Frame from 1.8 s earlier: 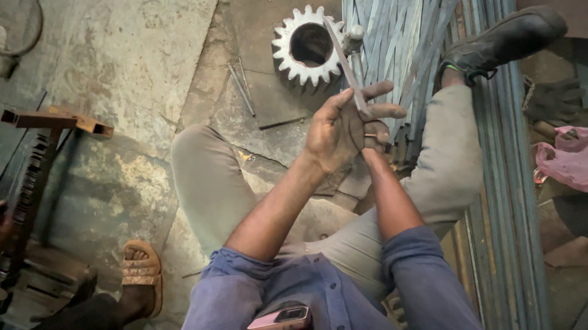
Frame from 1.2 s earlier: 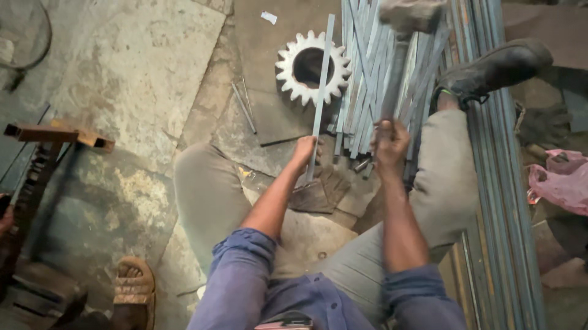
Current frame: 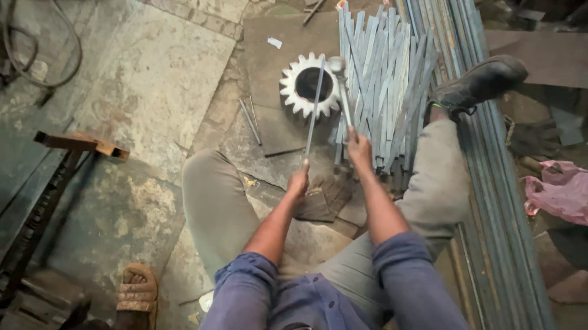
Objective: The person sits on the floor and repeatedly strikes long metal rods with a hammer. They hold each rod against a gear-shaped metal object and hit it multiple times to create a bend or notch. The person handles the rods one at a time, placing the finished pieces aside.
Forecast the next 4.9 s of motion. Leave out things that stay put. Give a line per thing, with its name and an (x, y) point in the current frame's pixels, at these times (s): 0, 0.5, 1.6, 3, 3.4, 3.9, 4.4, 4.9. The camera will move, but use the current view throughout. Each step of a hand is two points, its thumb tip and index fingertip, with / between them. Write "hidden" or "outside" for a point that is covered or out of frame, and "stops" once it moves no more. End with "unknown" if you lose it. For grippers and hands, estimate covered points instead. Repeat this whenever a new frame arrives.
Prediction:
metal-handled hammer: (345, 103) (354, 118) (351, 118) (421, 53) (368, 119) (363, 114) (362, 111) (370, 92)
flat grey metal strip: (313, 117) (324, 133) (322, 105) (325, 127) (327, 121) (349, 118) (348, 107) (322, 119)
left hand: (307, 160)/(307, 181) (321, 161)/(330, 168) (313, 146)/(310, 150) (315, 179)/(305, 175) (312, 174)/(303, 175) (346, 147)/(360, 149) (343, 125)/(358, 134) (309, 168)/(310, 176)
right hand: (350, 128)/(347, 140) (362, 141)/(351, 159) (360, 141)/(351, 159) (399, 101)/(383, 103) (354, 145)/(360, 153) (355, 149)/(357, 151) (354, 151)/(359, 143) (367, 128)/(365, 138)

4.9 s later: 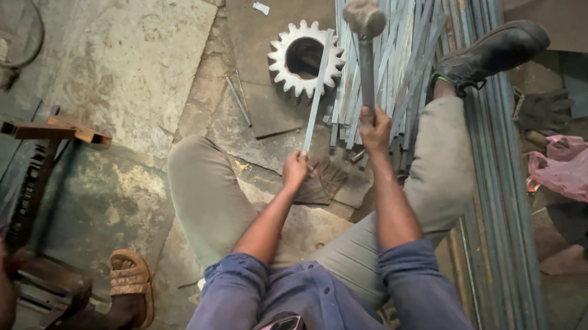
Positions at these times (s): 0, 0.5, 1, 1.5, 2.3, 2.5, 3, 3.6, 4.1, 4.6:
metal-handled hammer: (367, 69) (358, 66) (348, 95) (317, 170) (321, 160) (316, 158) (319, 153) (322, 164) (322, 167) (326, 167)
left hand: (304, 152)/(307, 160) (304, 167)/(306, 173) (301, 160)/(298, 162) (331, 117)/(316, 96) (76, 187)/(90, 180) (82, 183)/(95, 176) (75, 176)/(89, 171) (62, 199)/(80, 188) (64, 197)/(83, 184) (59, 193)/(79, 179)
right hand: (364, 109)/(362, 119) (363, 107)/(361, 121) (354, 121)/(350, 139) (313, 178)/(312, 189) (345, 157)/(333, 161) (340, 152)/(330, 159) (341, 141)/(331, 151) (345, 153)/(336, 164) stops

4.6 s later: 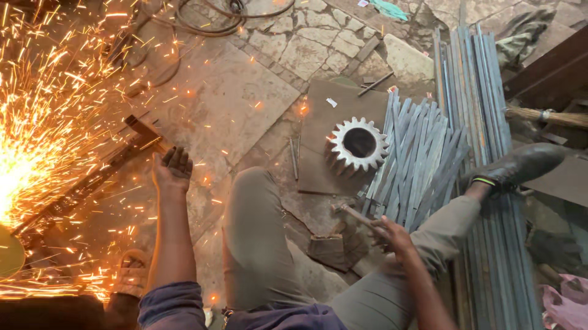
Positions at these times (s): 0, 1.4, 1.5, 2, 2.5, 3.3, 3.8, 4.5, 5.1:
metal-handled hammer: (364, 221) (354, 202) (355, 202) (359, 204) (357, 202) (362, 203) (361, 211) stops
left hand: (153, 154)/(172, 151) (118, 147)/(144, 138) (118, 146)/(145, 138) (119, 149)/(148, 142) (96, 163)/(124, 144) (92, 168)/(113, 154) (90, 169)/(112, 152) (101, 166)/(127, 151) (116, 147)/(103, 160)
right hand: (385, 217)/(372, 224) (382, 195)/(370, 204) (383, 195)/(370, 204) (385, 197)/(373, 205) (384, 194)/(371, 202) (388, 195)/(376, 204) (388, 207)/(375, 215) stops

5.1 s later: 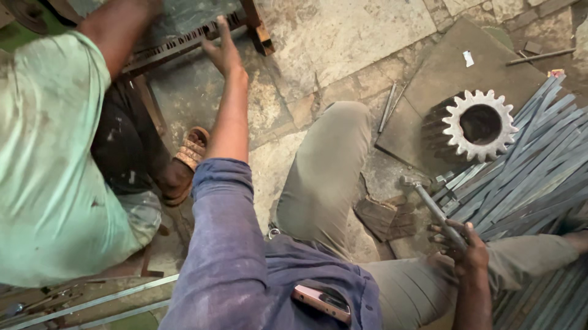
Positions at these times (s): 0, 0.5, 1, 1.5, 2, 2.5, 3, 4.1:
metal-handled hammer: (434, 209) (435, 209) (429, 206) (432, 221) (427, 225) stops
bundle of flat metal strips: hidden (163, 24) (163, 24) (286, 55) (366, 94) (387, 111) (374, 123) (379, 131)
left hand: (222, 26)/(203, 34) (242, 28)/(202, 34) (246, 105)/(200, 106) (281, 84)/(274, 78) (362, 106)/(353, 107) (366, 86)/(361, 87) (394, 116)/(393, 102) (359, 129)/(359, 125)
right hand: (470, 224)/(448, 222) (473, 223)/(449, 222) (471, 218)/(446, 218) (463, 241)/(441, 236) (456, 249)/(434, 242) (452, 250)/(432, 243) stops

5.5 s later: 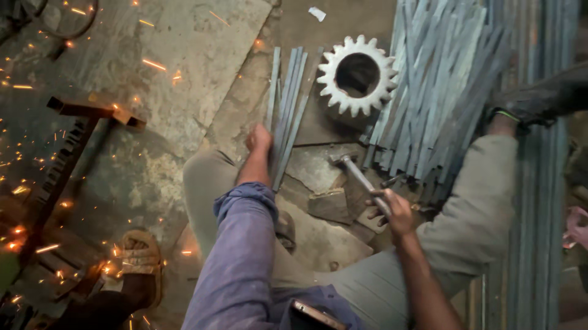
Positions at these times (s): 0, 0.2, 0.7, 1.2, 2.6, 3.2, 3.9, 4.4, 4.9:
metal-handled hammer: (361, 180) (359, 185) (355, 188) (420, 135) (389, 122) (391, 124) (410, 106) (397, 108) (391, 119)
flat grey metal strip: (270, 110) (268, 118) (327, 135) (330, 170) (397, 124) (385, 113) (360, 125) (354, 137) (371, 149)
left hand: (264, 134)/(261, 130) (266, 137)/(261, 133) (323, 146)/(320, 152) (328, 177)/(324, 193) (393, 168)/(412, 169) (380, 146)/(394, 157) (344, 176)/(342, 185) (338, 191)/(333, 189) (357, 192)/(363, 201)
right hand: (390, 192)/(373, 194) (384, 193)/(369, 195) (352, 194)/(352, 189) (400, 195)/(426, 168) (388, 169)/(397, 147) (389, 170)/(395, 155) (405, 143)/(414, 130) (400, 141)/(406, 132) (395, 151)/(401, 145)

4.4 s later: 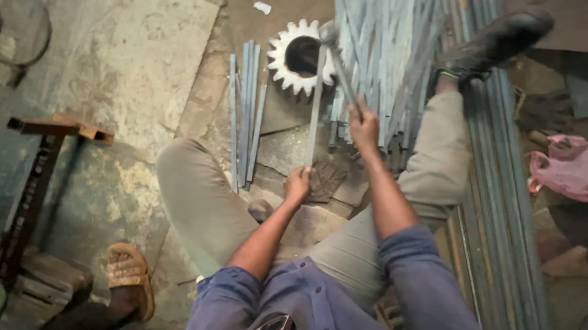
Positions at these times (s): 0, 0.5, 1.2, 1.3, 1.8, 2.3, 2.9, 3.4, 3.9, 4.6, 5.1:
metal-handled hammer: (343, 78) (344, 91) (346, 94) (349, 92) (365, 75) (368, 58) (347, 92) (362, 100) (431, 23) (349, 84) (349, 85)
flat grey metal strip: (314, 115) (323, 116) (334, 76) (333, 77) (318, 101) (311, 115) (311, 109) (331, 104) (318, 106) (328, 106) (342, 75)
left hand: (308, 168)/(305, 168) (318, 158)/(326, 166) (330, 97)/(346, 101) (329, 100)/(344, 105) (304, 139)/(310, 156) (296, 157)/(301, 176) (300, 149)/(303, 165) (312, 127)/(318, 130) (302, 156)/(302, 171) (321, 149)/(336, 148) (344, 99)/(359, 108)
right hand: (351, 107)/(356, 100) (353, 120)/(358, 115) (353, 126)/(348, 138) (354, 127)/(349, 136) (368, 111)/(361, 123) (372, 98)/(363, 109) (352, 112)/(358, 120) (369, 117)/(359, 133) (401, 74)/(392, 68) (351, 113)/(357, 117) (355, 115)/(351, 121)

